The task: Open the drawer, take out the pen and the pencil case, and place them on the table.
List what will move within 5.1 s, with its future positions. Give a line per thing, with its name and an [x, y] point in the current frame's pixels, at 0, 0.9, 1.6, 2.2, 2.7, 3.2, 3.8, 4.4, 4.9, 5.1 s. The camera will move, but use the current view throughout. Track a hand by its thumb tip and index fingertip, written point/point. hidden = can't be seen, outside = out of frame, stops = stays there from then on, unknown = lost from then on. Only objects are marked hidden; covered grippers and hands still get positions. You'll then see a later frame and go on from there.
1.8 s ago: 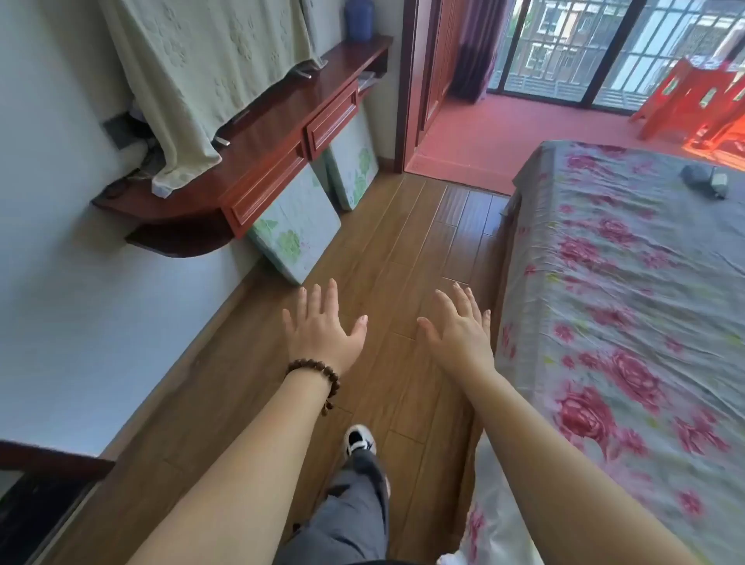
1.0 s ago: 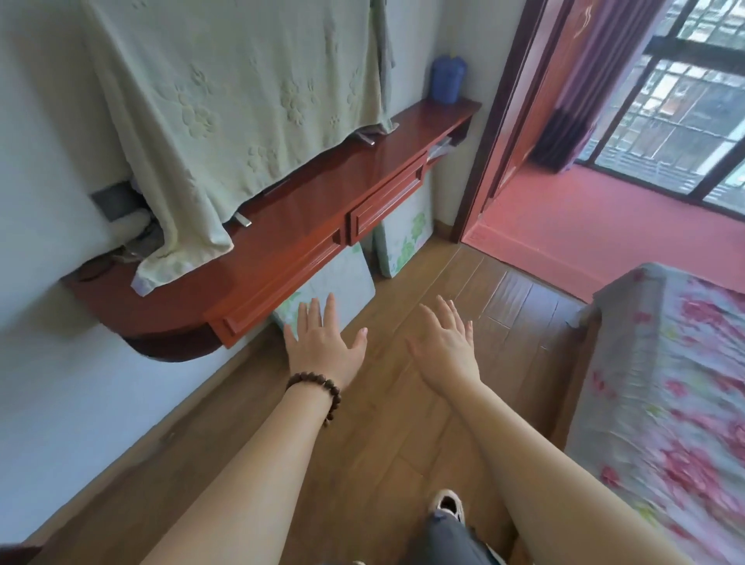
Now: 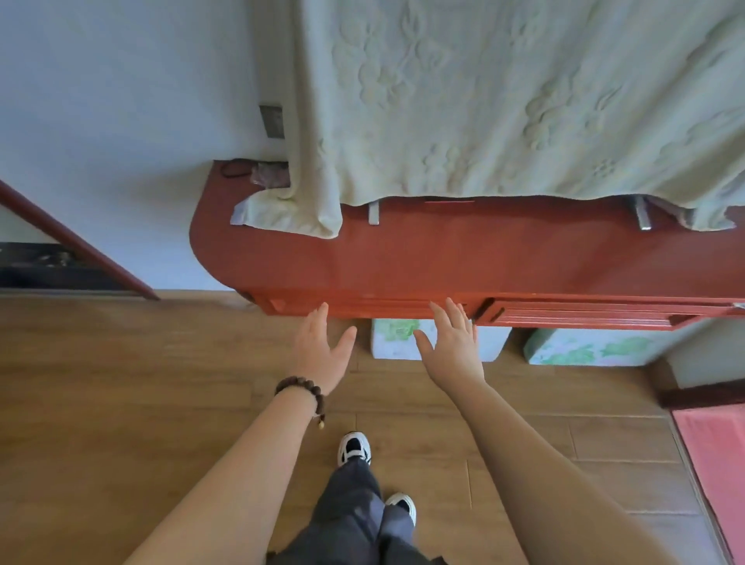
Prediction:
red wooden drawer: [367, 308] [360, 310] [373, 377] [371, 429] [365, 448] stops
thin white pen: hidden hidden [305, 363] [305, 363] [305, 363] [305, 363] [305, 363] [329, 349] [387, 230] [389, 232]
dark brown pen: hidden hidden [302, 392] [302, 392] [302, 392] [302, 392] [315, 362] [333, 330] [420, 233] [420, 235]
left hand: [351, 323]/[324, 299] [274, 301]/[308, 310] [263, 386]/[303, 384] [257, 439]/[295, 434] [276, 458]/[295, 456] [273, 392]/[276, 377] [299, 366]/[288, 345] [324, 350]/[324, 348] [388, 235]/[383, 232] [392, 230]/[384, 229]
right hand: [419, 327]/[433, 301] [439, 301]/[415, 309] [446, 376]/[420, 379] [453, 430]/[422, 426] [421, 457]/[406, 460] [318, 391]/[324, 393] [326, 376]/[326, 368] [336, 342]/[336, 333] [419, 232]/[421, 226] [418, 235]/[423, 231]

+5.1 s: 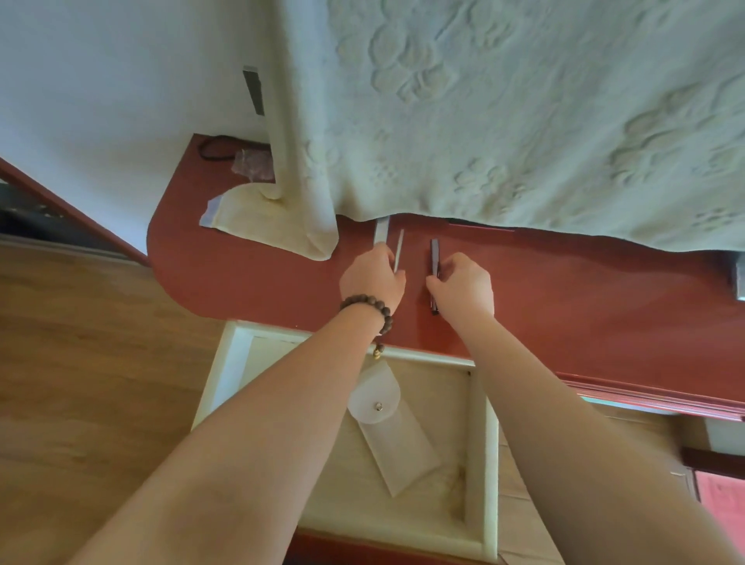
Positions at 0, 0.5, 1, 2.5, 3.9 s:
red wooden drawer: [355, 551] [355, 551] [355, 551] [355, 551] [341, 489]
cream pencil case: [390, 426] [390, 426] [383, 427] [485, 286] [490, 287]
left hand: [399, 263]/[390, 258] [401, 269]/[379, 260] [371, 318]/[328, 268] [371, 318]/[328, 267] [288, 537]/[187, 506]
right hand: [433, 275]/[441, 267] [426, 273]/[446, 277] [385, 423]/[412, 395] [494, 287]/[526, 274] [349, 521]/[452, 517]

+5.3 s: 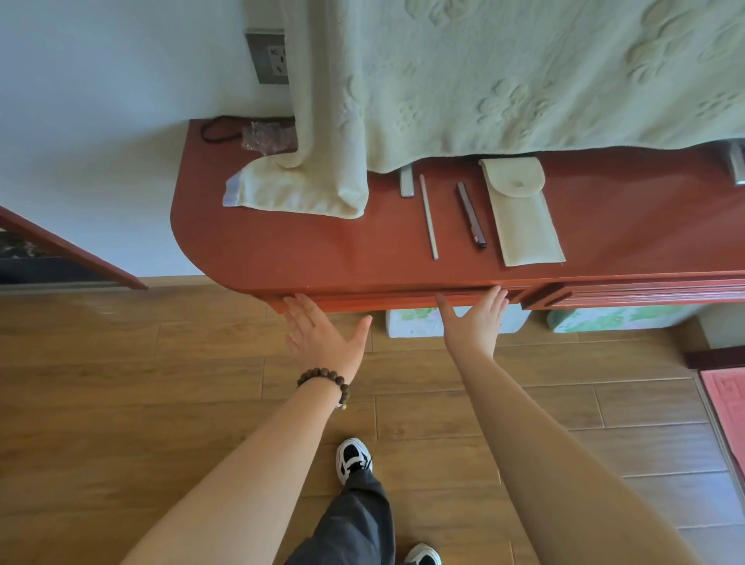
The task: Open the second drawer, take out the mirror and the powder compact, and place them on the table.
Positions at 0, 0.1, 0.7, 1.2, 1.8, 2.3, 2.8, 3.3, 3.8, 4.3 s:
red wooden drawer: [640, 292] [640, 292] [640, 292] [640, 292] [640, 292] [653, 294] [675, 371] [692, 423] outside outside
yellow hand mirror: hidden hidden hidden hidden hidden hidden [672, 361] [672, 361] [672, 361] [648, 348]
left hand: [366, 314]/[296, 293] [369, 320]/[313, 291] [557, 382]/[531, 328] [668, 353]/[635, 311] [628, 309]/[612, 318] [584, 295]/[590, 307] [611, 381]/[614, 378] [635, 443]/[633, 428] outside [665, 372]/[622, 337]
right hand: [440, 291]/[500, 284] [449, 299]/[503, 284] [623, 403]/[652, 376] outside outside/[733, 306] outside/[688, 297] outside/[714, 368] outside/[738, 417] outside [716, 381]/[719, 326]

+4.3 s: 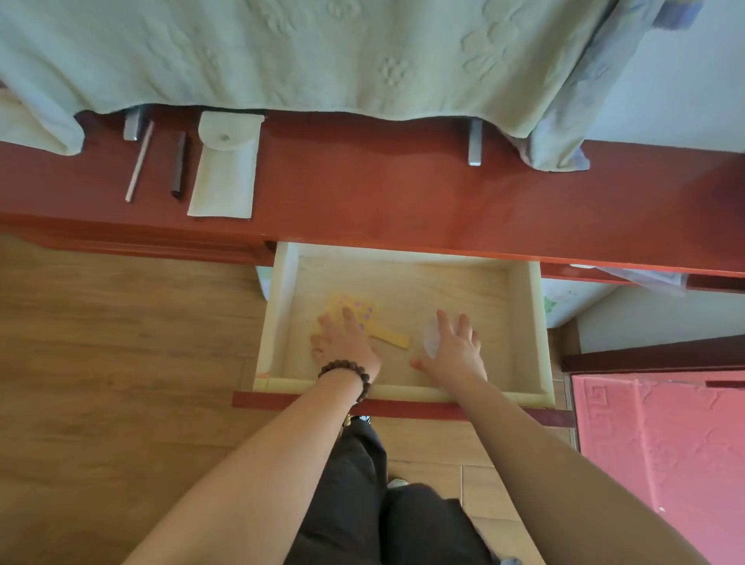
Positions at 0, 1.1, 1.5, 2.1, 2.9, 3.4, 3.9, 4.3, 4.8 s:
red wooden drawer: [402, 409] [402, 409] [402, 409] [402, 409] [402, 409] [402, 409] [402, 409] [406, 412] [409, 318]
yellow hand mirror: [359, 319] [362, 303] [363, 301] [328, 252] [317, 162] stops
round white powder compact: [435, 339] [434, 317] [427, 309] [407, 244] [377, 182] stops
left hand: [371, 345]/[345, 307] [369, 335]/[343, 331] [362, 332]/[353, 330] [320, 287]/[303, 277] [319, 186]/[299, 194] [326, 194]/[300, 180] [349, 344]/[326, 313] [387, 429]/[316, 388] [384, 341]/[329, 288]
right hand: [413, 358]/[442, 307] [425, 329]/[429, 286] [416, 321]/[419, 275] [394, 258]/[403, 200] [363, 191]/[372, 146] [369, 196]/[388, 141] [416, 347]/[438, 304] [439, 433]/[482, 388] [439, 331]/[497, 296]

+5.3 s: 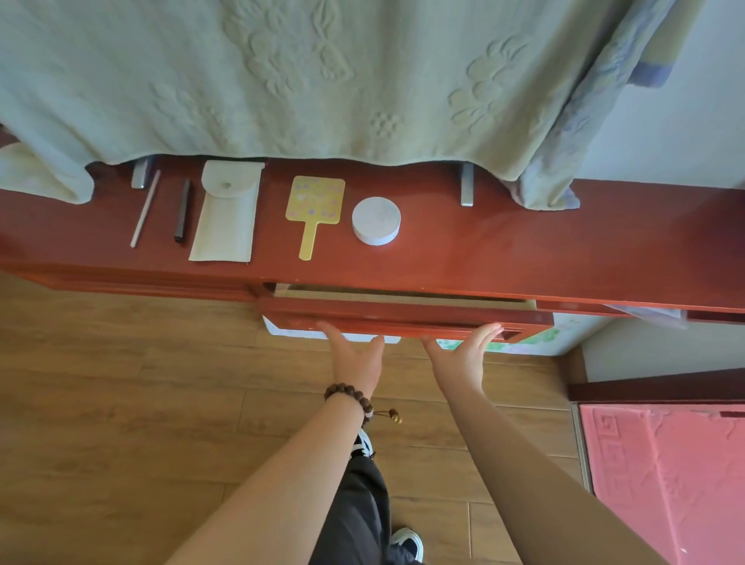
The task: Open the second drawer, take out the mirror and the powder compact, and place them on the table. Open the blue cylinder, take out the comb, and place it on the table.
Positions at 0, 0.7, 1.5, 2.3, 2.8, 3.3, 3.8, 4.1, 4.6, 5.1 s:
red wooden drawer: [405, 318] [399, 305] [386, 310] stops
blue lid with yellow knob: hidden hidden outside outside outside outside [734, 225] outside stops
left hand: [379, 337]/[319, 323] [376, 321]/[327, 286] [663, 321]/[636, 270] outside outside outside [724, 229]/[717, 221] outside outside outside
right hand: [424, 332]/[493, 321] [437, 319]/[493, 298] [724, 368]/outside outside outside outside outside outside outside outside

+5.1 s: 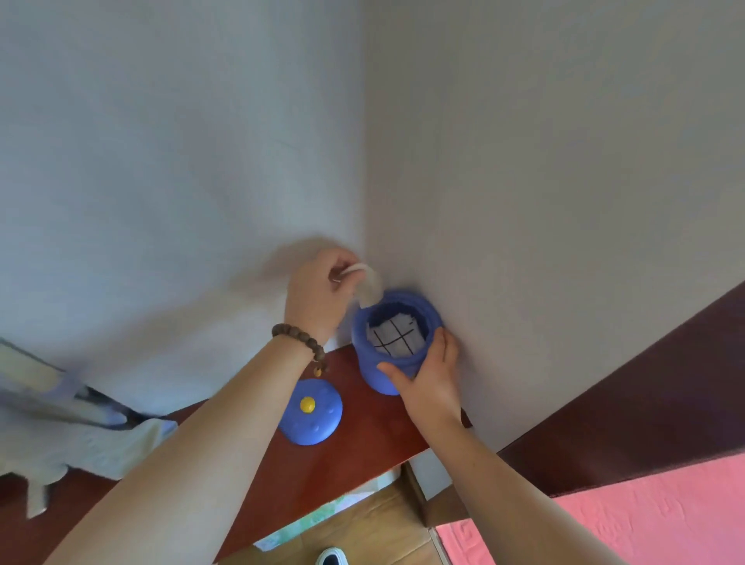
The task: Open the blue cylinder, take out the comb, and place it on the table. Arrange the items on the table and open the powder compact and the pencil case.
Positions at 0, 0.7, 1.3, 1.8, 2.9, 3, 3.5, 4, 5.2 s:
blue lid with yellow knob: [309, 411] [309, 411] [309, 411] [308, 417] [399, 323] [401, 323] [397, 324] [397, 324] hidden
cream comb: [364, 282] [225, 449] [250, 434] [250, 434] [250, 434] [250, 434] [250, 434] [250, 434] outside
left hand: [357, 268]/[358, 265] [206, 463]/[203, 453] [279, 461]/[248, 432] [306, 407]/[303, 398] [398, 315]/[391, 309] [399, 316]/[391, 308] [383, 329]/[366, 303] [178, 503]/[158, 481] outside
right hand: [380, 361]/[440, 327] [380, 363]/[439, 328] [383, 361]/[442, 326] [383, 362]/[440, 325] [380, 366]/[435, 328] [383, 367]/[435, 327] [390, 371]/[438, 329] [269, 477]/[251, 456] [30, 546]/[39, 536]

